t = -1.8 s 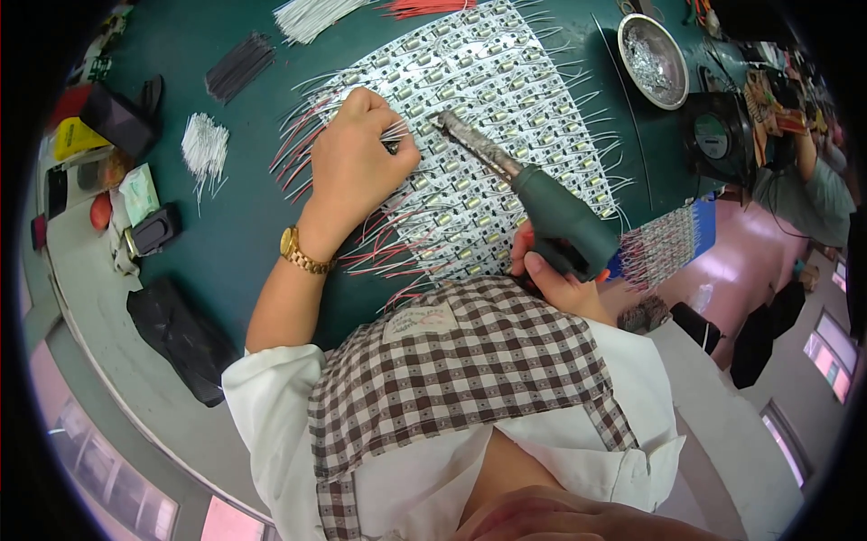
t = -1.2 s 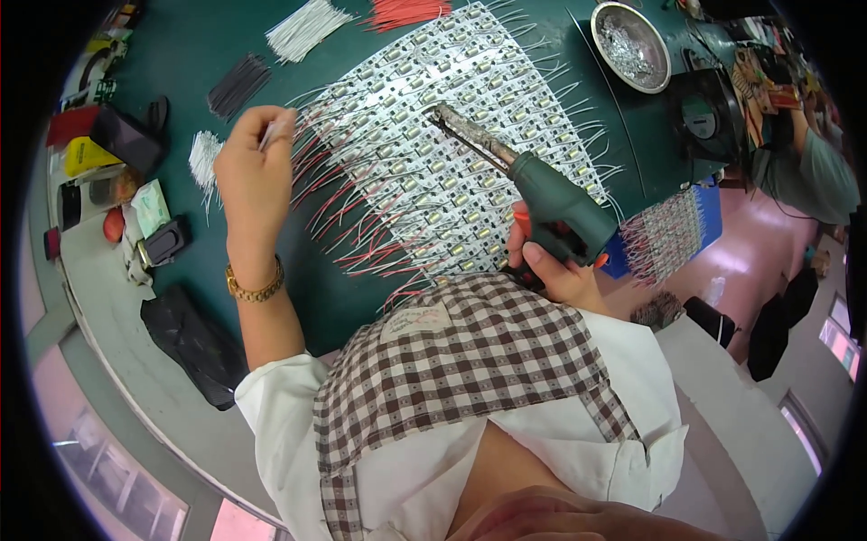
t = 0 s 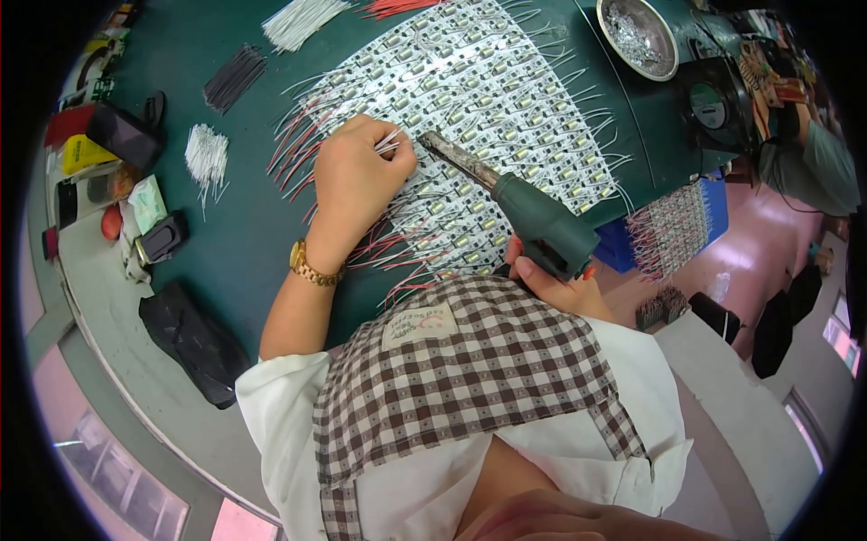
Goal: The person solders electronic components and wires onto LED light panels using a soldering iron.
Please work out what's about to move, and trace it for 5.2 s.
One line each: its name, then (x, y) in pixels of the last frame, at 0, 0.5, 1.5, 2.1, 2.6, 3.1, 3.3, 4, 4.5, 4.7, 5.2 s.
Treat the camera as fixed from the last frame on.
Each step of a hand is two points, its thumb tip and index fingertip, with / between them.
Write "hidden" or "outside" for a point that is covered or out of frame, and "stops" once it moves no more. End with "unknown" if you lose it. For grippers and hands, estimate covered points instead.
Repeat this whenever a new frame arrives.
green soldering gun: (524, 206) (530, 214) (545, 215) (538, 222) (520, 218) (517, 221) (542, 234) (558, 228) (550, 245) (537, 242) (535, 237)
small bunch of white wires: (387, 142) (388, 143) (400, 149) (385, 164) (378, 160) (381, 158) (380, 158) (394, 169) (403, 176) stops
left hand: (404, 143)/(399, 143) (403, 144)/(396, 144) (397, 150)/(406, 141) (403, 159)/(400, 156) (399, 163)/(391, 161) (397, 160)/(390, 157) (396, 158)/(388, 156) (341, 134)/(348, 134) (414, 170)/(407, 171) stops
right hand: (518, 262)/(512, 232) (515, 269)/(512, 240) (524, 268)/(519, 228) (520, 276)/(516, 231) (509, 275)/(505, 247) (503, 274)/(504, 254) (511, 278)/(509, 260) (533, 282)/(532, 237) (531, 300)/(524, 252) (522, 287)/(522, 274) (514, 286)/(518, 256)

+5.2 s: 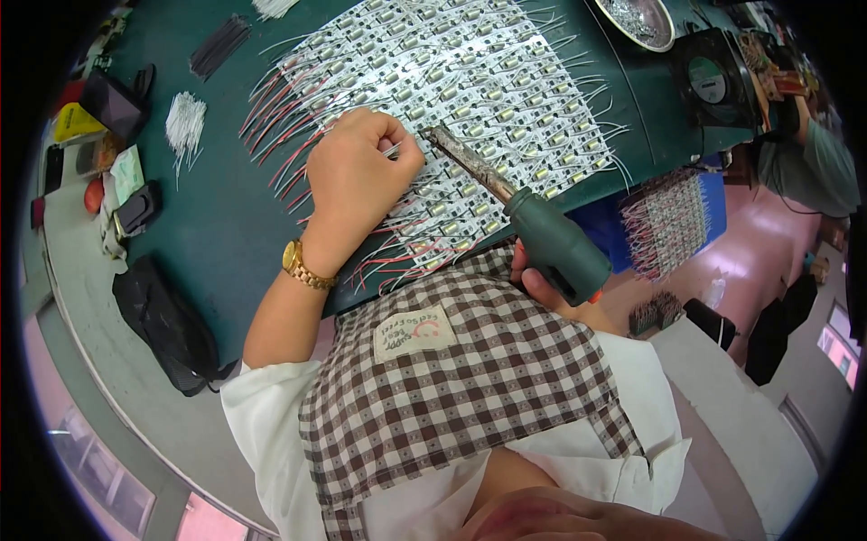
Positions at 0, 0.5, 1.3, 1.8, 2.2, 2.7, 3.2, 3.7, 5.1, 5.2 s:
green soldering gun: (536, 225) (529, 224) (584, 230) (559, 243) (542, 241) (529, 254) (532, 254) (553, 253) stops
small bunch of white wires: (393, 149) (395, 153) (396, 150) (403, 164) (406, 165) (403, 166) (404, 163) (402, 163) (423, 171) (423, 172)
left hand: (404, 141)/(398, 147) (404, 141)/(398, 145) (406, 140)/(399, 145) (418, 156)/(410, 158) (419, 158)/(410, 162) (416, 156)/(410, 161) (416, 155)/(408, 157) (415, 154)/(409, 157) (431, 167)/(426, 169) (430, 169)/(423, 171)
right hand: (513, 279)/(518, 244) (516, 279)/(514, 244) (545, 277)/(546, 221) (543, 289)/(541, 243) (530, 290)/(529, 264) (520, 279)/(521, 252) (520, 278)/(524, 247) (551, 273)/(551, 248) (535, 289)/(543, 253) (535, 288)/(539, 254)

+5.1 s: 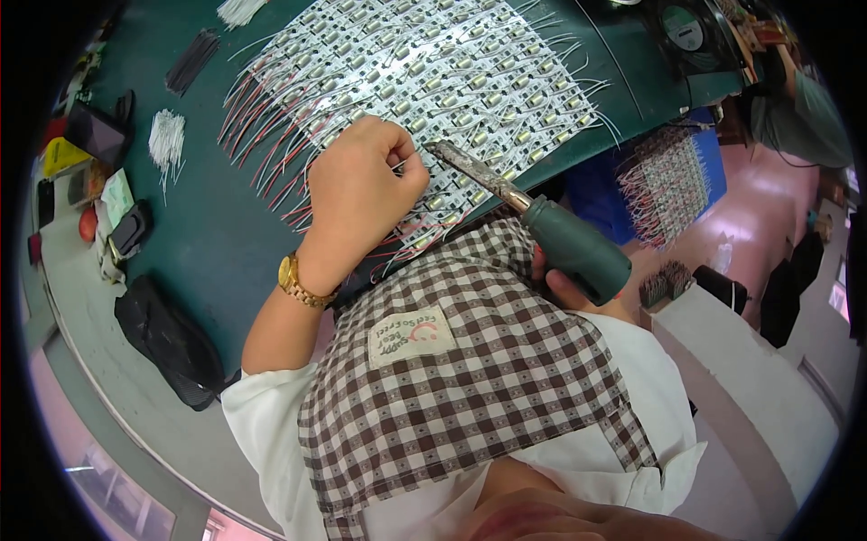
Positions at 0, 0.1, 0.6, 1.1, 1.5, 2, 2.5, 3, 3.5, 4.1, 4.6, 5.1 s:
green soldering gun: (557, 231) (552, 230) (543, 229) (577, 219) (573, 209) (570, 200) (556, 203) (571, 242) (561, 244) (555, 247) (592, 240) (592, 262)
small bunch of white wires: hidden hidden hidden hidden hidden outside (313, 60) (408, 191) (407, 188) (410, 187) (407, 192) (424, 192)
left hand: (410, 158)/(404, 161) (409, 160)/(402, 164) (406, 159)/(399, 160) (400, 156)/(393, 155) (387, 135)/(377, 137) (267, 2)/outside (316, 101)/(313, 109) (420, 179)/(417, 180) (417, 176)/(412, 180) (416, 176)/(414, 176) (415, 182)/(410, 183) (435, 193)/(432, 189)
right hand: (535, 276)/(538, 237) (534, 274)/(534, 237) (538, 270)/(534, 241) (552, 270)/(551, 215) (548, 251)/(545, 233) (551, 246)/(547, 201) (541, 250)/(534, 203) (543, 276)/(546, 261) (550, 286)/(541, 249) (541, 288)/(541, 254) (578, 287)/(559, 242) (549, 287)/(555, 261)

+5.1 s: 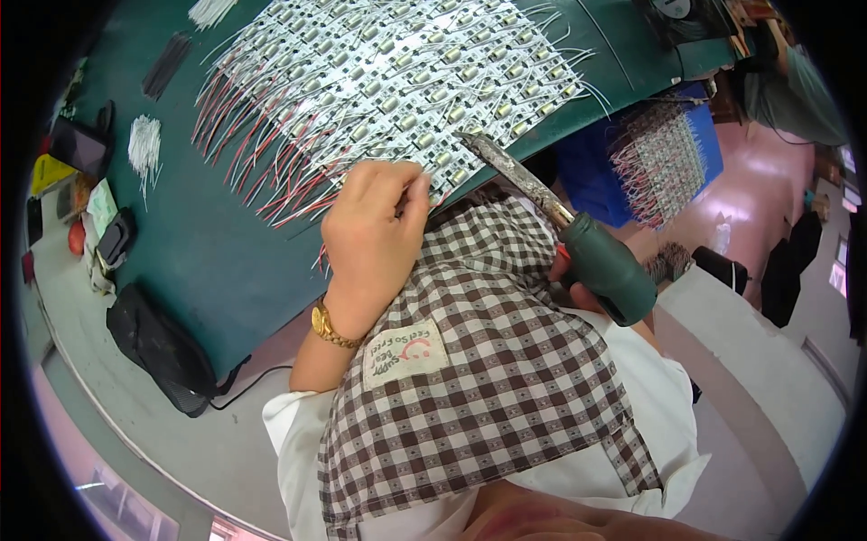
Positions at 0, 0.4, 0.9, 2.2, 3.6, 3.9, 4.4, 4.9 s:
green soldering gun: (593, 250) (579, 253) (578, 254) (611, 259) (591, 260) (590, 264) (589, 266) (574, 263)
small bunch of white wires: (412, 183) (399, 199) (403, 196) (406, 192) (386, 197) (394, 202) (408, 209) (414, 199)
left hand: (424, 183)/(420, 179) (414, 185)/(409, 186) (416, 182)/(413, 184) (420, 180)/(415, 184) (403, 183)/(392, 190) (417, 188)/(408, 178) (419, 200)/(418, 195) (421, 200)/(414, 199)
right hand: (547, 275)/(554, 248) (547, 291)/(546, 253) (548, 298)/(551, 251) (571, 288)/(567, 263) (546, 284)/(552, 255) (559, 303)/(555, 279) (553, 301)/(552, 269) (548, 302)/(546, 262)

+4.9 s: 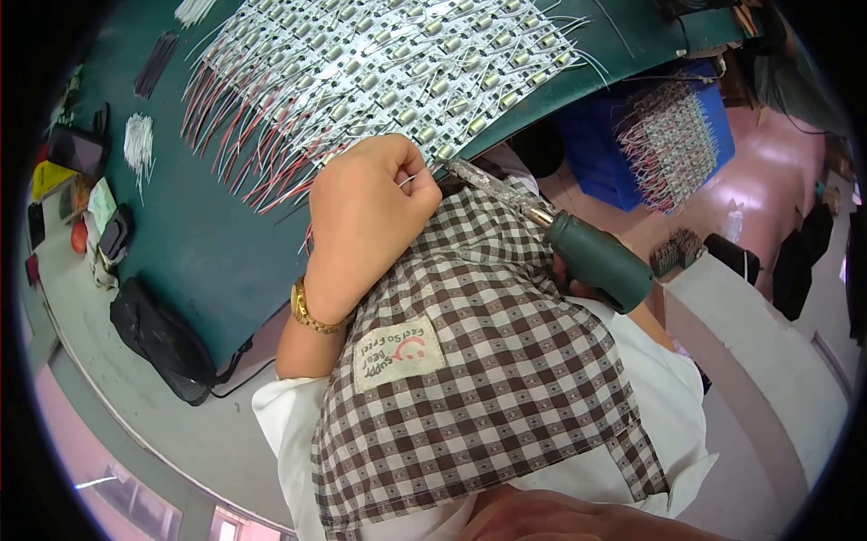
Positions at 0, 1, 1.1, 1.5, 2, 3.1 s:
green soldering gun: (584, 246) (785, 177) (795, 154) (748, 51) (740, 9) (765, 33)
left hand: (420, 179)/(412, 178) (402, 177)/(394, 178) (407, 177)/(399, 179) (341, 234)/(335, 237) (295, 235)/(289, 247) (139, 204)/(112, 197)
right hand: (556, 286)/(554, 244) (757, 195)/(747, 151) (774, 160)/(764, 124) (749, 43)/(731, 28) (738, 15)/(739, 26) (523, 192)/(521, 192)

